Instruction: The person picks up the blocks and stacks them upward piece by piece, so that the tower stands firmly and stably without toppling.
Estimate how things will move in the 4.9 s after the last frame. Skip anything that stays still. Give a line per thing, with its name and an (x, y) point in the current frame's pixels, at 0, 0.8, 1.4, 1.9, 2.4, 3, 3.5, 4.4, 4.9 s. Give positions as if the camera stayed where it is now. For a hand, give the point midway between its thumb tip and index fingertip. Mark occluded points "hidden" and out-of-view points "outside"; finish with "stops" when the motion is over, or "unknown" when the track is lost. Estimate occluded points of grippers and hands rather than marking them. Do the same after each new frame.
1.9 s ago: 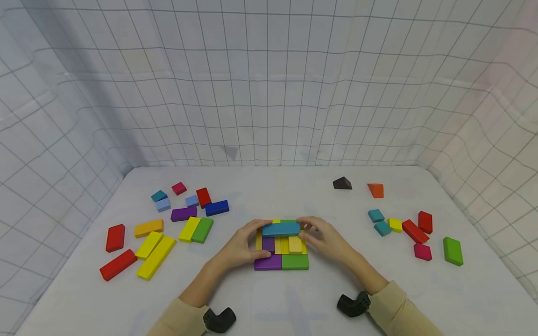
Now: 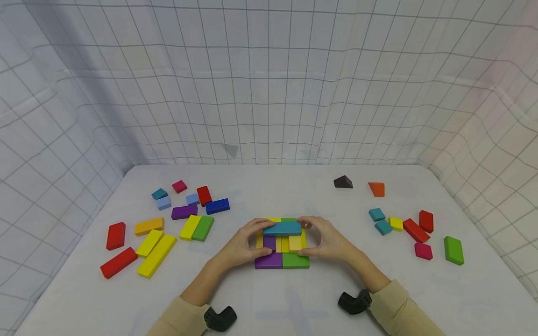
long yellow block: (157, 256) (157, 256) (157, 256) (157, 256) (157, 254) (203, 244) (276, 244) (282, 242) (282, 241)

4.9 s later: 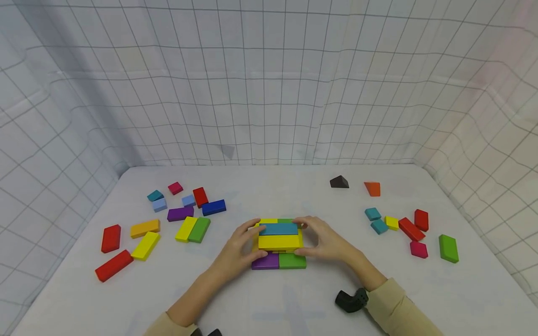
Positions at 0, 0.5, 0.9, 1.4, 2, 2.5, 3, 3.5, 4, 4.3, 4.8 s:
red rectangular block: (421, 220) (421, 220) (421, 220) (421, 220) (421, 220) (421, 220) (421, 220) (422, 219) (369, 193) (296, 221) (277, 231)
right hand: (284, 236) (284, 236) (284, 236) (284, 236) (285, 237) (289, 233) (396, 200) (413, 220) (361, 196) (289, 221) (268, 233)

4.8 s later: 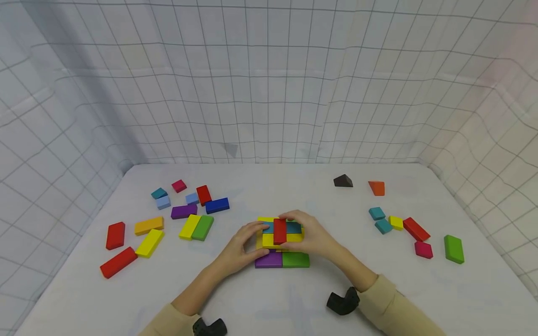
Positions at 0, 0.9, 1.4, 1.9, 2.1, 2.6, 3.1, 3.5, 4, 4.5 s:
red rectangular block: (416, 230) (416, 230) (415, 229) (415, 228) (413, 227) (413, 225) (354, 212) (295, 232) (291, 233) (291, 231)
right hand: (271, 231) (275, 230) (365, 207) (400, 224) (398, 222) (402, 224) (345, 213) (285, 232) (281, 233) (281, 232)

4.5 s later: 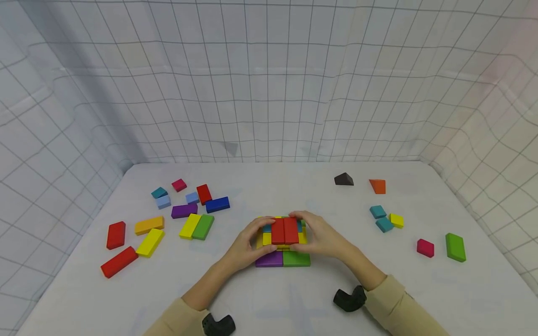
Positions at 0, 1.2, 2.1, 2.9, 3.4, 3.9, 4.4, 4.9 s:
green rectangular block: (456, 247) (456, 247) (455, 247) (393, 214) (297, 219) (286, 217) stops
right hand: (281, 231) (358, 209) (446, 248) (390, 219) (295, 221) (283, 220) stops

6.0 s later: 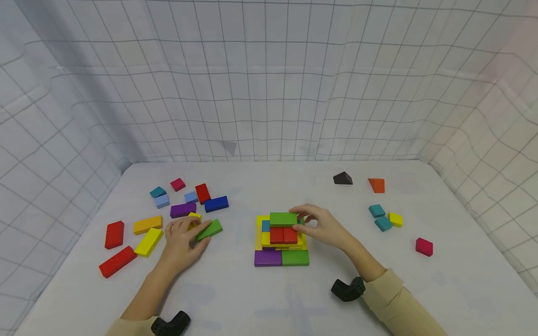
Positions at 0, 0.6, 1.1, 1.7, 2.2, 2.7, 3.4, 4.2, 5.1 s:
green rectangular block: (208, 231) (244, 230) (278, 236) (283, 232) stops
left hand: (202, 230) (231, 235) (268, 239) (271, 237) (265, 224) (265, 226) (266, 228) (267, 228) (182, 222)

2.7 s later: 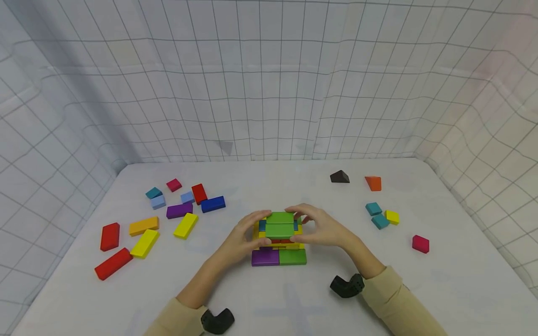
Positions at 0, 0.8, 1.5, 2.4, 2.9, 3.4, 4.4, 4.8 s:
yellow rectangular block: (186, 225) (186, 225) (186, 225) (186, 225) (187, 224) (231, 213) (280, 216) (281, 216)
left hand: (262, 226) (263, 228) (264, 228) (179, 223) (179, 228) (219, 215) (267, 216) (260, 214)

